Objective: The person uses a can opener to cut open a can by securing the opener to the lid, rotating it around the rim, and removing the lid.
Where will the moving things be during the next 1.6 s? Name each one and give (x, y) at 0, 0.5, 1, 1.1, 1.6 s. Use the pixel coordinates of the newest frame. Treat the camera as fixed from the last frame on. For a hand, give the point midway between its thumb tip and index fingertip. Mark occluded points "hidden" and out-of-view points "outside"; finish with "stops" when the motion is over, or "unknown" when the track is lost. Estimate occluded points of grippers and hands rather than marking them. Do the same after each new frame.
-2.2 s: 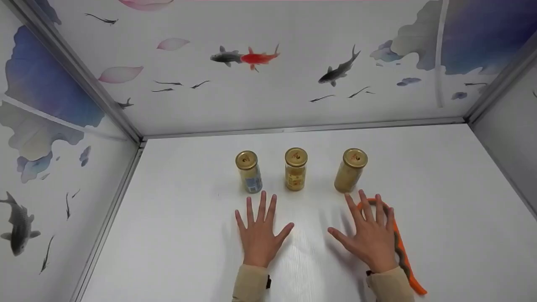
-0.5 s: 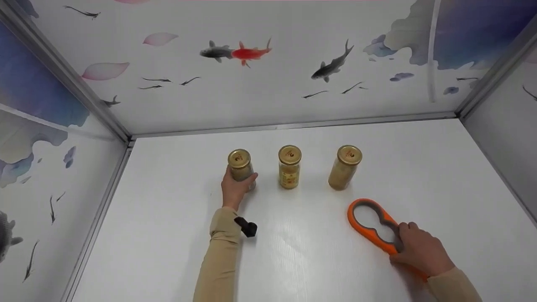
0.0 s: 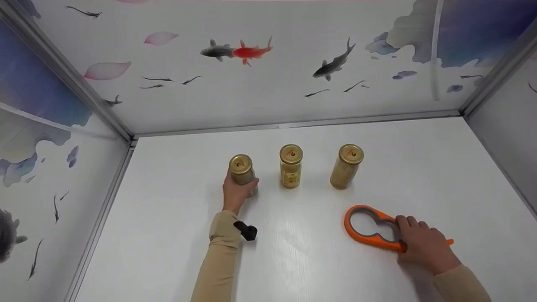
orange and gray jar opener: (388, 232) (387, 225) (382, 219) (380, 218) (369, 207)
glass jar with blue label: (243, 176) (253, 187) (264, 194) (266, 195) (277, 208)
gold metal lid: (241, 164) (249, 175) (262, 182) (264, 183) (276, 196)
left hand: (253, 173) (263, 184) (275, 191) (277, 192) (287, 204)
right hand: (401, 238) (396, 226) (393, 223) (393, 221) (383, 210)

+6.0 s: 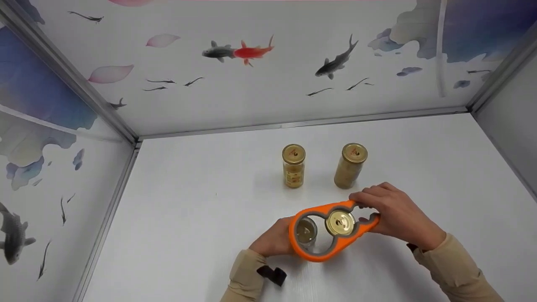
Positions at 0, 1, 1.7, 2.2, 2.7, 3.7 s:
orange and gray jar opener: (344, 224) (354, 216) (359, 217) (356, 222) (352, 227) (354, 231)
glass jar with blue label: (305, 234) (274, 219) (256, 194) (248, 179) (247, 172) (247, 172)
gold metal lid: (340, 222) (351, 214) (356, 216) (354, 220) (349, 226) (351, 229)
left hand: (325, 234) (288, 223) (268, 193) (259, 180) (255, 171) (245, 181)
right hand: (356, 214) (368, 210) (372, 212) (370, 217) (365, 223) (368, 227)

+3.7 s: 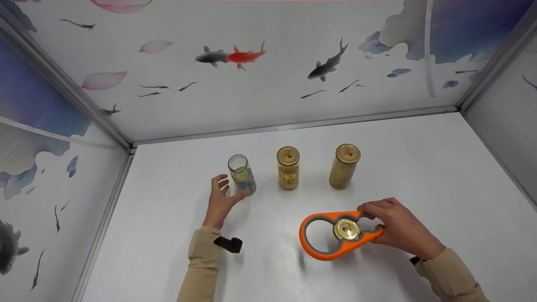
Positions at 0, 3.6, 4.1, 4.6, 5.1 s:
orange and gray jar opener: (349, 231) (305, 216) (308, 211) (322, 202) (328, 201)
gold metal lid: (347, 229) (302, 215) (289, 211) (276, 207) (265, 203)
right hand: (363, 226) (321, 217) (327, 213) (340, 208) (346, 208)

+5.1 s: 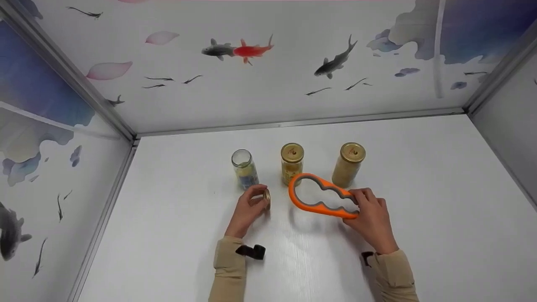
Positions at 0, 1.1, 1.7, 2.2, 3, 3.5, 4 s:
orange and gray jar opener: (331, 199) (329, 200) (329, 201) (334, 200) (350, 195) stops
gold metal lid: (267, 199) (247, 201) (250, 201) (252, 201) (245, 203) stops
left hand: (272, 193) (255, 201) (257, 203) (260, 196) (287, 180) (296, 166) (300, 166)
right hand: (349, 206) (347, 208) (347, 208) (353, 208) (369, 202) stops

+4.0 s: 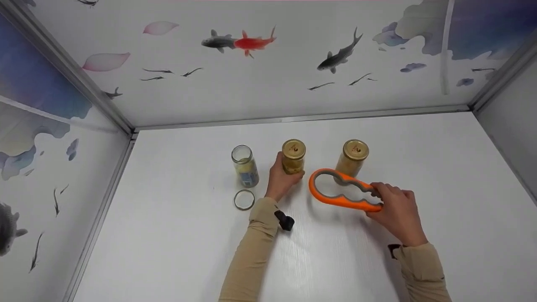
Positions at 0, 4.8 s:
orange and gray jar opener: (352, 192) (338, 187)
glass jar with yellow label: (293, 164) (296, 194)
gold metal lid: (294, 149) (336, 185)
left hand: (301, 163) (308, 201)
right hand: (372, 200) (356, 187)

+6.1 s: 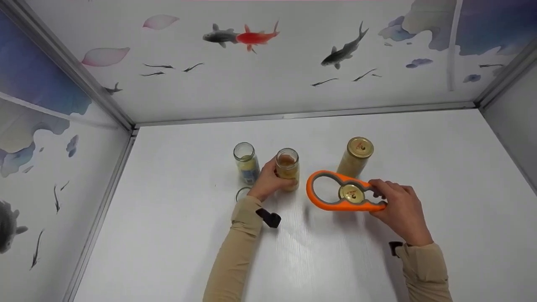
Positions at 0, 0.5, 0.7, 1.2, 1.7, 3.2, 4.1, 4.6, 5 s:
orange and gray jar opener: (353, 194) (354, 197) (354, 197) (354, 199) (352, 201) (336, 203) (327, 208) (330, 207) (337, 205)
glass jar with yellow label: (288, 169) (291, 165) (293, 164) stops
gold metal lid: (352, 195) (351, 197) (352, 197) (352, 199) (350, 201) (333, 202) (325, 208) (323, 206) (320, 206)
left hand: (298, 172) (301, 168) (302, 166) (304, 163) (300, 160) (332, 194) (327, 198) (330, 200) (327, 204)
right hand: (372, 198) (372, 202) (372, 202) (373, 204) (371, 205) (354, 207) (344, 209) (347, 208) (355, 207)

